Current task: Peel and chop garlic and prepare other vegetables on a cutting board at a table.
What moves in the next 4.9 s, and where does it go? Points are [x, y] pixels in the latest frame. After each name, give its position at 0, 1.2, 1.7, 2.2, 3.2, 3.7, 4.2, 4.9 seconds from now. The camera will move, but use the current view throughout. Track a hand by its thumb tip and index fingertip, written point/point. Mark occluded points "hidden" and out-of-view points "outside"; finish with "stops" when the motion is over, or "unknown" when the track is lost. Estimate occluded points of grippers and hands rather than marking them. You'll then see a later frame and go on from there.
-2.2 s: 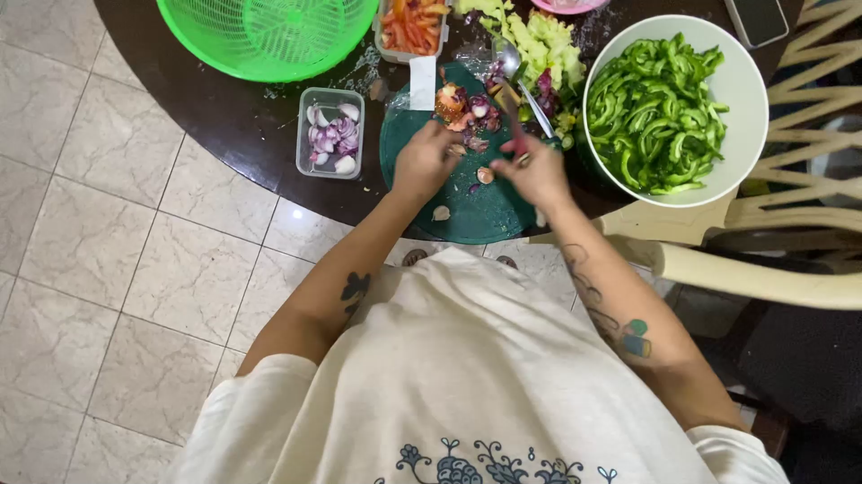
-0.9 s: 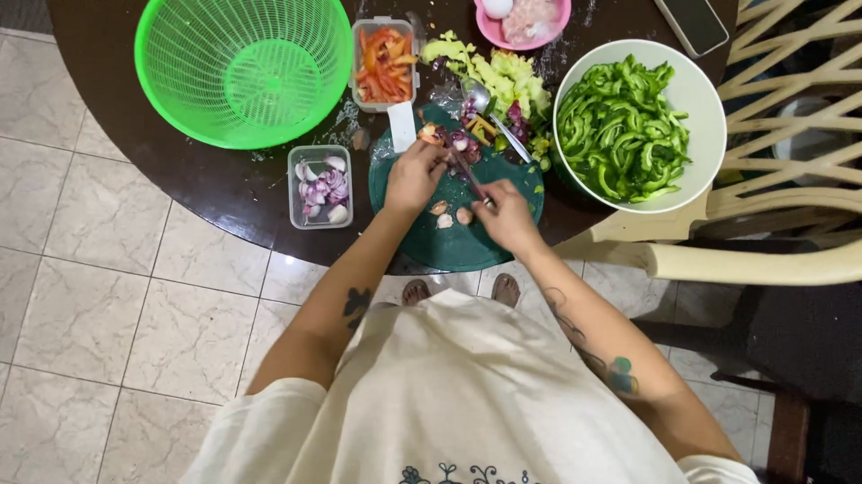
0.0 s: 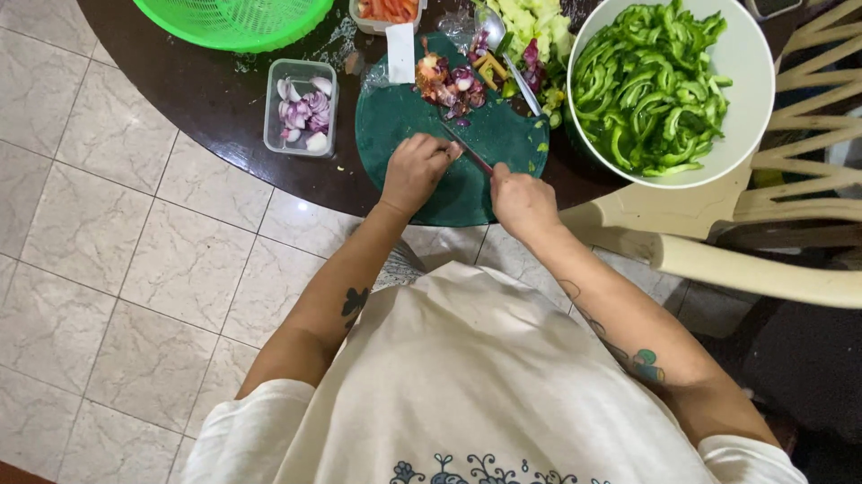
knife with red blade and white handle: [480, 160] [482, 169] [482, 170] [484, 160] [466, 145] [480, 115] [484, 103] [470, 109]
plump garlic clove: [454, 149] [453, 147] [454, 141] [444, 148] [445, 142] [450, 139] [451, 129] [447, 124]
left hand: [456, 159]/[451, 156] [459, 153]/[446, 148] [457, 145]/[457, 127] [444, 161]/[437, 152] [447, 152]/[442, 147] [449, 146]/[446, 123] [443, 132]/[442, 117] [434, 123]/[429, 112]
right hand: [494, 180]/[503, 183] [500, 189]/[505, 190] [501, 190]/[503, 189] [498, 182]/[505, 185] [469, 165]/[467, 170] [457, 127]/[454, 130] [462, 123]/[459, 124] [447, 128]/[451, 125]

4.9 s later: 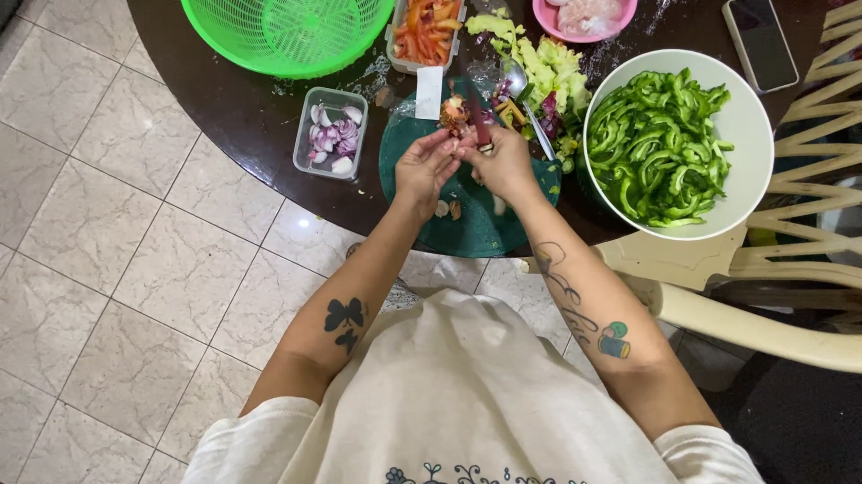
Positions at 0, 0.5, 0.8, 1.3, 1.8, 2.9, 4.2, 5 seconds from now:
knife with red blade and white handle: [483, 134] [502, 128] [506, 125] [489, 129] [497, 122] [499, 128] [490, 140] [497, 121]
left hand: [448, 144]/[444, 133] [446, 140]/[452, 133] [458, 145]/[459, 139] [454, 146]/[458, 131] [437, 139]/[444, 128] [458, 138]/[462, 127] [455, 125]/[451, 136] [454, 126]/[455, 132]
right hand: [460, 150]/[464, 147] [477, 137]/[476, 138] [477, 138]/[480, 137] [467, 144]/[468, 147] [486, 136]/[485, 129] [471, 144]/[471, 127] [469, 139]/[474, 132] [479, 132]/[480, 128]

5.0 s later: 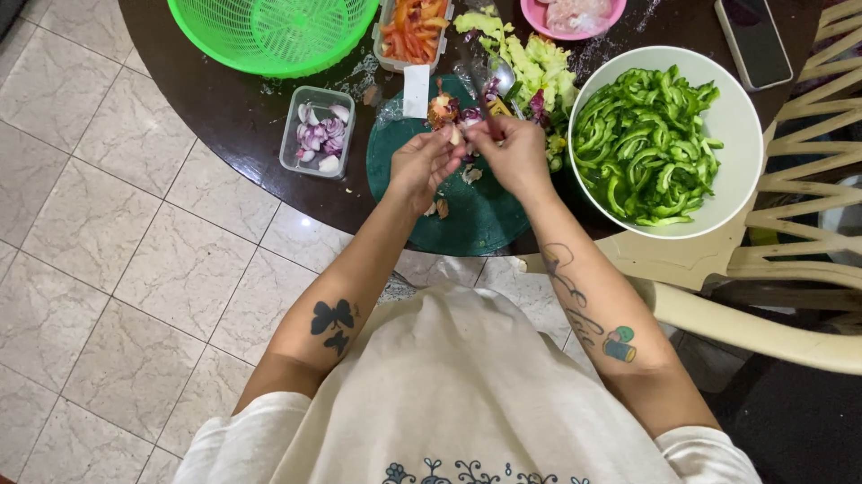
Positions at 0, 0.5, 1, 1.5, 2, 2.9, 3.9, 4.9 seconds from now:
knife with red blade and white handle: [490, 122] [450, 124] [478, 114] [467, 163] [483, 172] [476, 202] [478, 200] [486, 217]
plump garlic clove: [455, 136] [455, 145] [413, 158] [392, 173] stops
slender brownish garlic clove: [443, 207] [443, 207] [443, 207] [443, 207] [445, 200] [456, 200] [461, 195] [464, 198]
small peeled garlic clove: hidden hidden [415, 177] [407, 185] [398, 194] stops
left hand: [447, 128]/[449, 134] [449, 134]/[445, 143] [413, 152]/[412, 151] [408, 183]/[395, 165] [451, 205]/[440, 201] [459, 201]/[454, 198] [462, 202]/[454, 201] [468, 202]/[461, 196]
right hand: [472, 134]/[474, 130] [463, 147]/[473, 146] [474, 143]/[491, 141] [481, 173]/[481, 172] [496, 185]/[504, 184] [494, 230]/[497, 226] [491, 224]/[499, 225] [499, 233]/[507, 235]

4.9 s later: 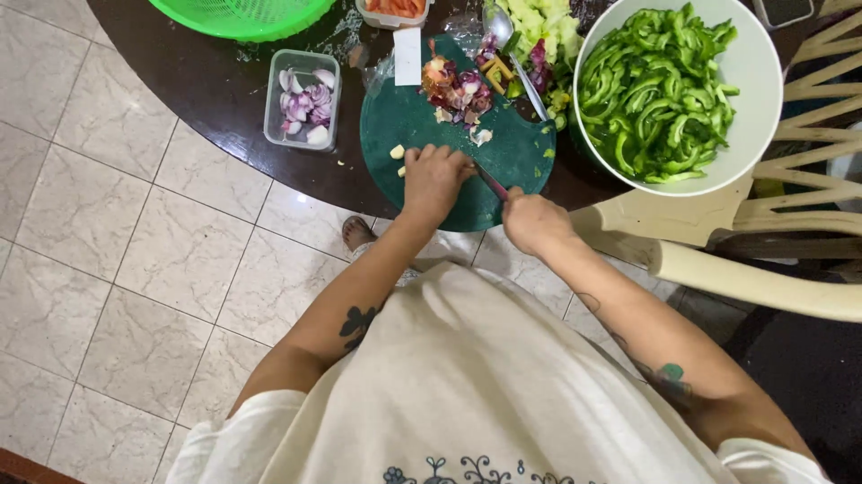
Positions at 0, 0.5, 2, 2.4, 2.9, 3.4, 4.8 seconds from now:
knife with red blade and white handle: [493, 186] [508, 134] [476, 167] [495, 118] [489, 121] [482, 98] [492, 83]
slender brownish garlic clove: [470, 167] [479, 139] [459, 155] [466, 138] [457, 106] [459, 107] [473, 114]
left hand: [473, 171]/[466, 166] [474, 140]/[482, 126] [463, 158]/[452, 159] [465, 143]/[460, 140] [446, 109]/[452, 99] [454, 111]/[455, 101] [460, 104]/[459, 103]
right hand: [507, 202]/[515, 204] [486, 150]/[487, 143] [491, 184]/[495, 186] [477, 129]/[476, 139] [474, 143]/[471, 140] [464, 112]/[466, 118] [478, 109]/[478, 107]

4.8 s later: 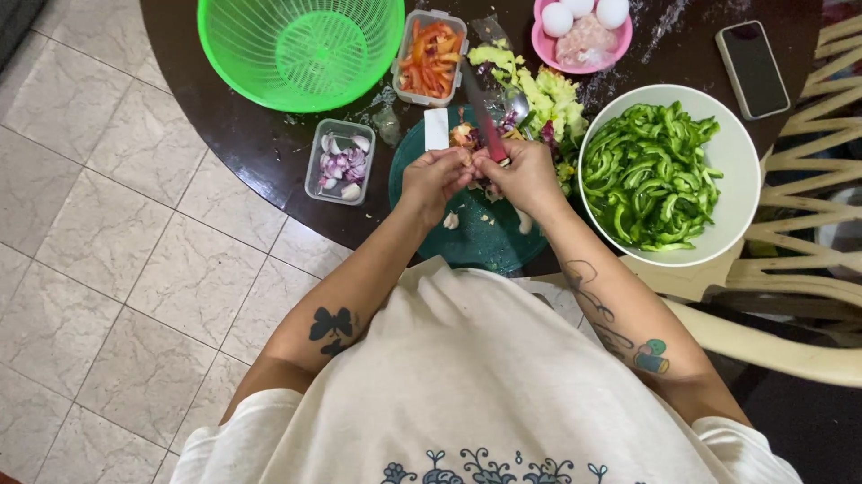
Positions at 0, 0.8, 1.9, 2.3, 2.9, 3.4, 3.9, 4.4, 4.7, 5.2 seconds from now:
knife with red blade and white handle: [492, 140] [485, 148] [486, 145] [489, 142] [505, 140] [504, 144] [505, 146] [511, 137] [501, 139] [505, 132]
slender brownish garlic clove: [473, 164] [471, 156] [464, 157] [476, 154] [486, 146] [488, 151] [489, 153] [488, 153] [481, 152] [472, 150]
left hand: [462, 154]/[461, 152] [462, 147]/[457, 167] [457, 155]/[461, 146] [471, 155]/[469, 144] [484, 161]/[481, 144] [478, 156]/[474, 151] [478, 158]/[473, 155] [459, 160]/[467, 152] [472, 150]/[480, 142] [465, 151]/[467, 128]
right hand: [478, 161]/[477, 159] [476, 165]/[480, 163] [475, 161]/[478, 155] [473, 161]/[479, 164] [488, 149]/[485, 157] [489, 157]/[485, 161] [491, 157]/[491, 165] [487, 163]/[498, 158] [483, 161]/[488, 147] [477, 153]/[491, 150]

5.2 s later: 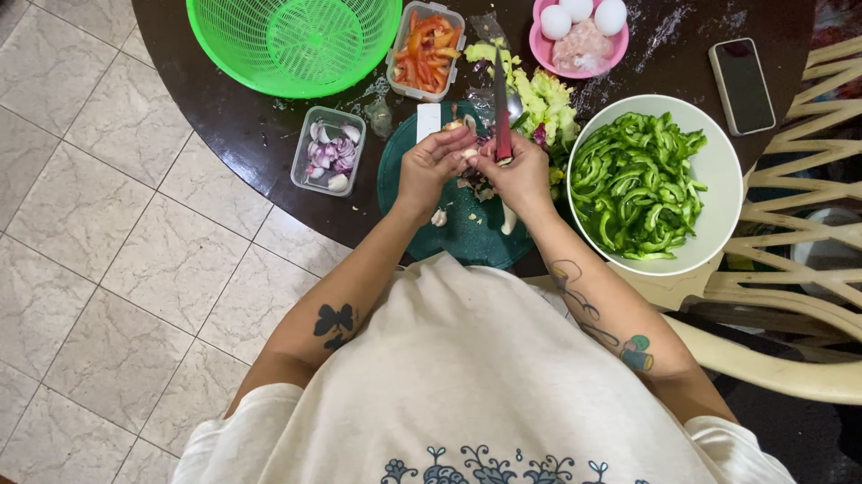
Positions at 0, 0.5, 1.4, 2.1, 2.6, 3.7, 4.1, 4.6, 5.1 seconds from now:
knife with red blade and white handle: [502, 137] [505, 132] [472, 146] [452, 138] [485, 135] [482, 127] [483, 127] [486, 145] [451, 199]
slender brownish garlic clove: [469, 153] [478, 167] [457, 143] [463, 153] [450, 146] [448, 156] [440, 155] [418, 176] [408, 177]
pale garlic clove: [439, 216] [439, 216] [439, 216] [439, 216] [439, 216] [439, 216] [439, 216] [439, 216] [421, 198]
left hand: [461, 154]/[464, 131] [468, 166]/[472, 148] [447, 141]/[441, 130] [456, 152]/[455, 145] [441, 148]/[440, 139] [453, 162]/[447, 137] [441, 156]/[428, 132] [415, 182]/[412, 175] [430, 204]/[431, 200]
right hand: [473, 158]/[487, 155] [478, 142]/[481, 142] [469, 165]/[478, 159] [466, 162]/[474, 156] [468, 148]/[467, 134] [458, 151]/[464, 133] [456, 151]/[468, 143] [471, 159]/[472, 149] [461, 214]/[471, 215]

